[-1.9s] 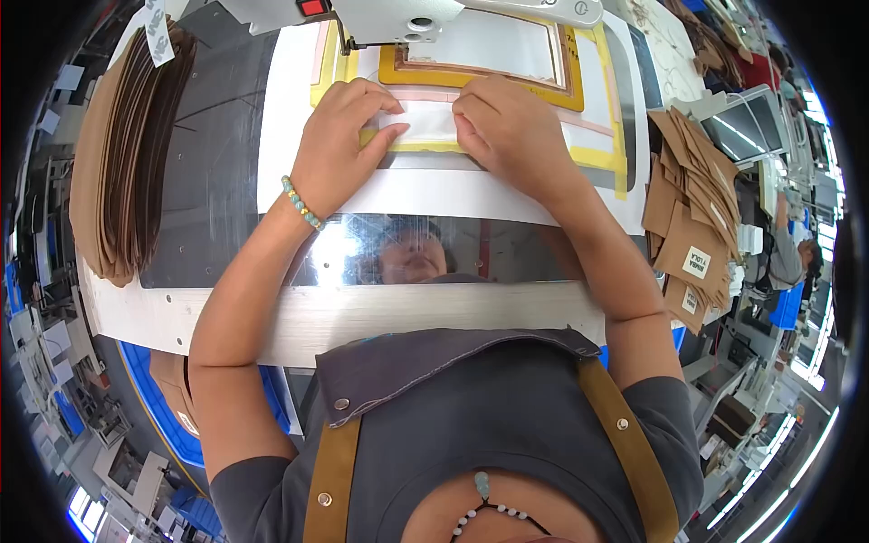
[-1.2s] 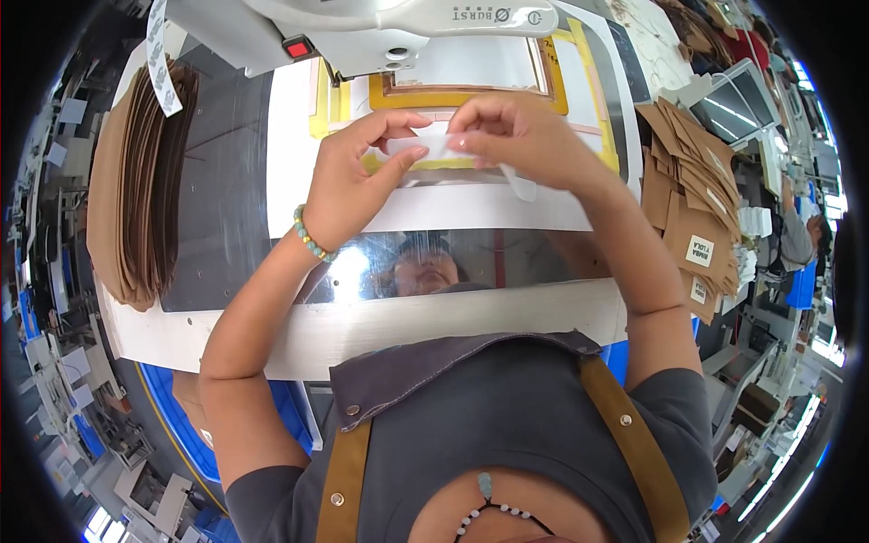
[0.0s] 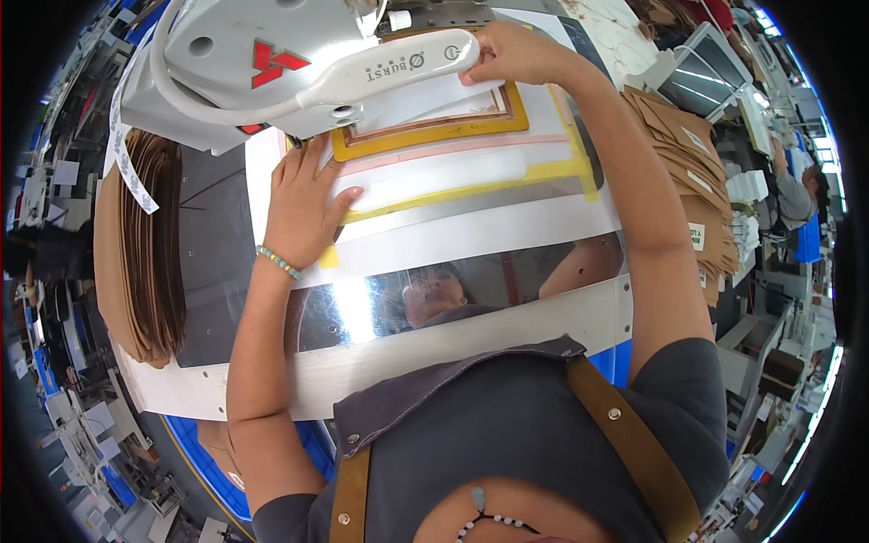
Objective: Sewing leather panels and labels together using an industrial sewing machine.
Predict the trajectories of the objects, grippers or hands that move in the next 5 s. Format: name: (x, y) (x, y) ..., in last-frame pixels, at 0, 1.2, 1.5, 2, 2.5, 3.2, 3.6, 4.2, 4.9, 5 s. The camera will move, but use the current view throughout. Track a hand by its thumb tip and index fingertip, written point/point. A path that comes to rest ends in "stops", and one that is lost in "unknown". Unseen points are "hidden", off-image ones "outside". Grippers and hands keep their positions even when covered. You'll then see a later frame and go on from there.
large brown leather panel: hidden hidden hidden (117, 269) (113, 266) (156, 240) (212, 214) (216, 203) (234, 199) (235, 199)
left hand: (355, 191)/(339, 150) (354, 186)/(339, 149) (358, 187)/(344, 149) (217, 160)/(209, 150) (126, 205)/(123, 202) (217, 227)/(215, 220) (247, 253)/(243, 236) (215, 281)/(192, 253) (191, 303)/(187, 285) (187, 303)/(184, 287)
right hand: (465, 81)/(464, 77) (485, 76)/(471, 83) (407, 123)/(368, 128) (495, 93)/(462, 81) (501, 88)/(477, 82) (607, 474)/(593, 473) (670, 462)/(664, 460) (330, 183)/(318, 180) (354, 189)/(346, 186) (355, 189)/(347, 187)

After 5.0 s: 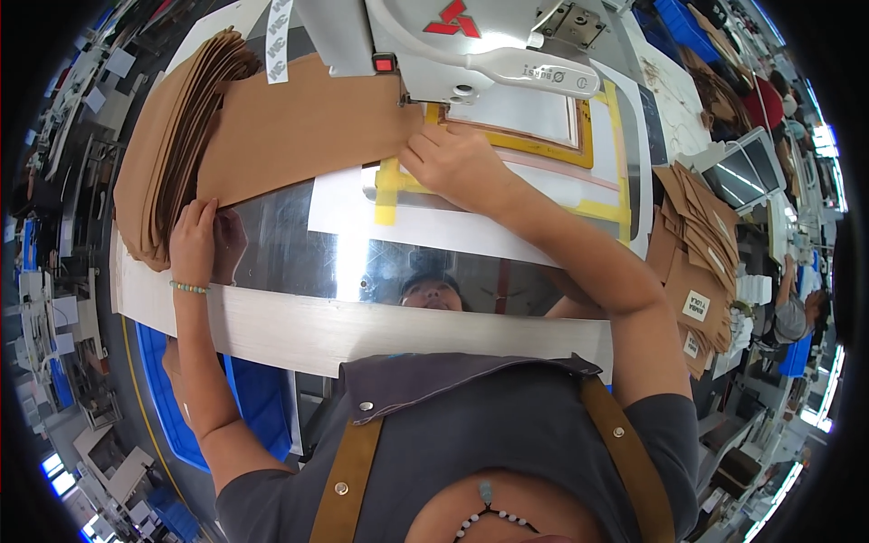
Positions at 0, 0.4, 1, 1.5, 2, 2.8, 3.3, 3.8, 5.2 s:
large brown leather panel: (307, 132) (319, 126) (513, 111) (520, 116) (508, 109) (502, 107) (518, 112) (526, 111) (508, 123)
left hand: (208, 219)/(211, 202) (208, 208)/(211, 196) (371, 134)/(390, 119) (360, 144)/(381, 127) (373, 169)/(390, 132) (369, 167)/(385, 134) (353, 165)/(372, 133) (353, 162)/(369, 130) (356, 153)/(364, 107)
right hand: (422, 167)/(418, 162) (439, 169)/(440, 165) (617, 183)/(616, 178) (613, 194)/(610, 180) (602, 205)/(605, 174) (602, 205)/(602, 175) (594, 205)/(597, 177) (720, 198)/(723, 187) (521, 98)/(504, 92)

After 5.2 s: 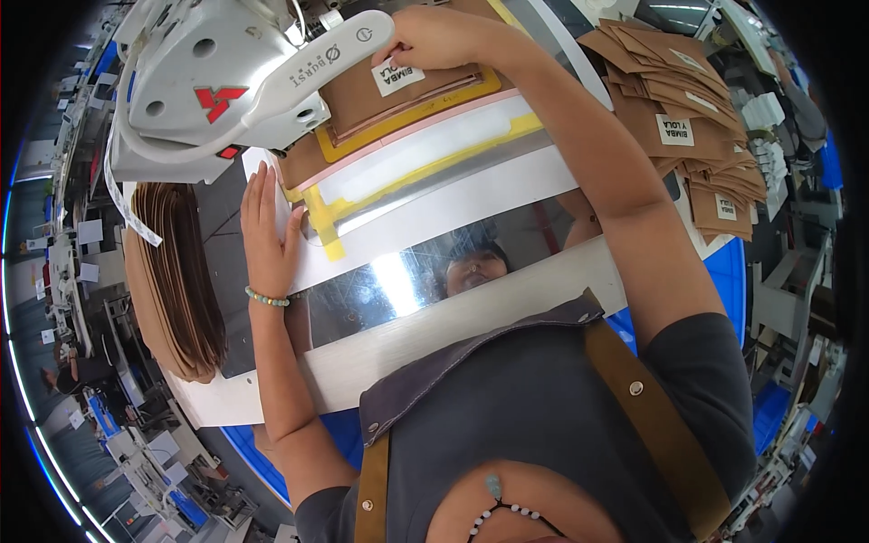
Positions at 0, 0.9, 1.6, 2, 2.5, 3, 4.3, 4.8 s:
brown leather pocket with logo label: (396, 73) (383, 76) (382, 79) stops
left hand: (294, 206)/(272, 167) (315, 114)/(322, 86) stops
right hand: (397, 63)/(380, 67) (390, 62)/(372, 64) (387, 65)/(377, 70) (381, 69)/(376, 74) (380, 70)/(385, 72) (378, 71)/(381, 75) stops

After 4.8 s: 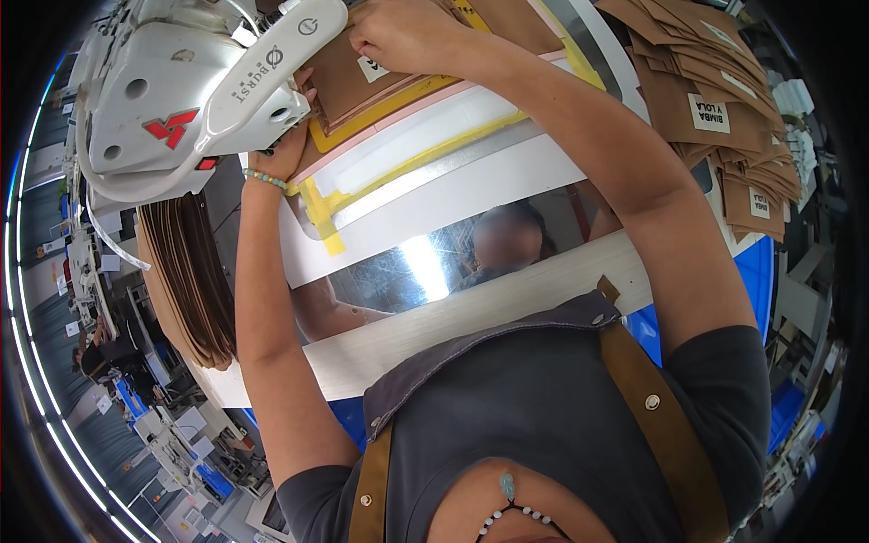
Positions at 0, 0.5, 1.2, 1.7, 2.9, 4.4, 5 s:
large brown leather panel: (384, 81) (384, 81) (384, 81) (384, 81) (384, 81) (429, 135) (413, 138)
brown leather pocket with logo label: (377, 60) (389, 63) (397, 54) (393, 50) (406, 88) (426, 120) (412, 125)
left hand: (313, 97)/(311, 70) (311, 96)/(312, 76) (306, 107)/(309, 79) (304, 108)/(306, 76) (278, 133)/(280, 119) (377, 162)/(374, 121) (377, 161)/(373, 118)
right hand: (373, 54)/(381, 51) (360, 92)/(345, 98) (361, 100)/(340, 118) (357, 99)/(340, 108) (369, 94)/(349, 111) (513, 88)/(458, 66) (496, 90)/(437, 78)

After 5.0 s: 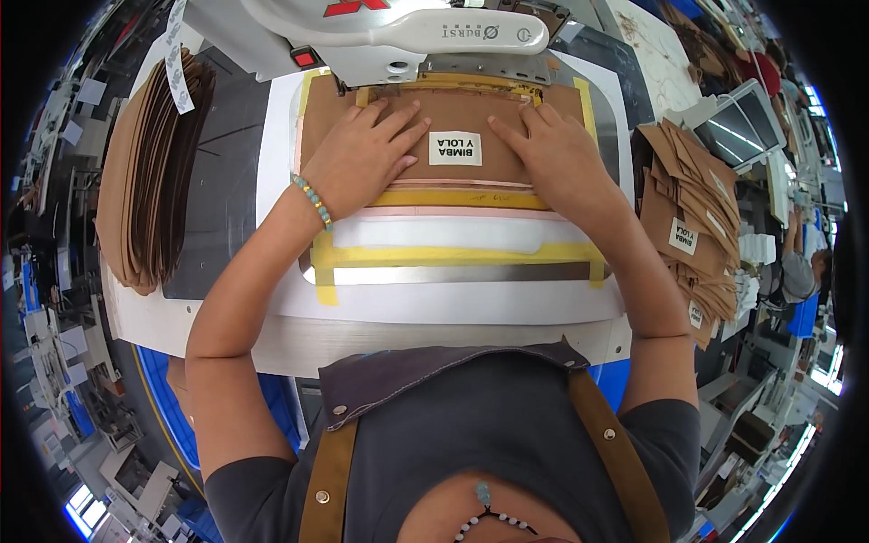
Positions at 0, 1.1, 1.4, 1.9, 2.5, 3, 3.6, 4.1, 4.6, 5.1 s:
large brown leather panel: (451, 155) (371, 147) (349, 150) (340, 147) (341, 150) (340, 133) (343, 100) (345, 79) (345, 90) (381, 81)
brown leather pocket with logo label: (454, 144) (343, 153) (305, 167) (276, 198) (295, 169) (289, 156) (303, 104) (336, 71) (332, 89) (332, 89)
left hand: (406, 158)/(426, 120) (405, 155)/(419, 122) (389, 152)/(404, 116) (341, 177)/(357, 146) (367, 203)/(391, 167) (368, 188)/(391, 154) (378, 144)/(394, 114) (340, 107)/(350, 91) (246, 98)/(240, 79) (279, 93)/(281, 74)
right hand: (533, 152)/(494, 118) (435, 154)/(426, 116) (422, 156)/(409, 116) (470, 160)/(451, 133) (440, 177)/(406, 163) (472, 136)/(444, 117) (491, 118)/(473, 108) (485, 123)/(469, 113) (482, 125)/(466, 112) (459, 153)/(445, 140)

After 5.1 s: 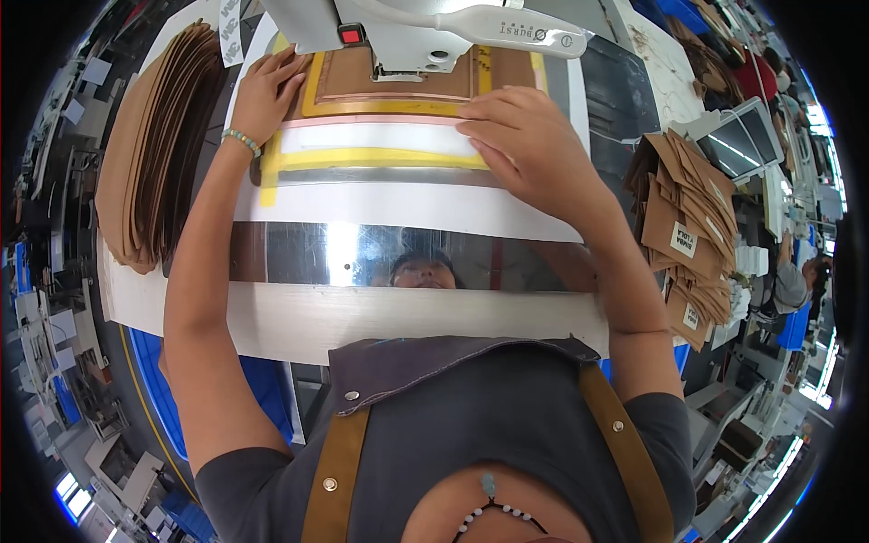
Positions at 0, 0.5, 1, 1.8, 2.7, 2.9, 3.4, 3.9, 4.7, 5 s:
large brown leather panel: (396, 75) (482, 84) (464, 63) (178, 373) (189, 383) (187, 381) (180, 372) stops
brown leather pocket with logo label: (394, 68) (509, 80) (471, 72) (188, 378) (186, 406) hidden hidden hidden hidden hidden
white reinforcement strip: (380, 138) (380, 138) (467, 142) (444, 145) (436, 138) (454, 130) (485, 93) (510, 78) (499, 68) (494, 69)
left hand: (297, 77)/(300, 58) (376, 74)/(361, 74) (334, 60)/(328, 59) (174, 433)/(167, 428) (205, 347)/(186, 341) (180, 356)/(174, 347) outside (290, 261)/(306, 238) (417, 172)/(397, 101) (417, 171)/(396, 101)
right hand: (482, 146)/(469, 132) (472, 144)/(472, 137) (482, 141)/(482, 137) (497, 109)/(488, 102) (507, 108)/(492, 100) (505, 109)/(490, 101) (503, 85)/(492, 81) (511, 81)/(502, 80) (481, 93)/(471, 94) (477, 90)/(464, 89)

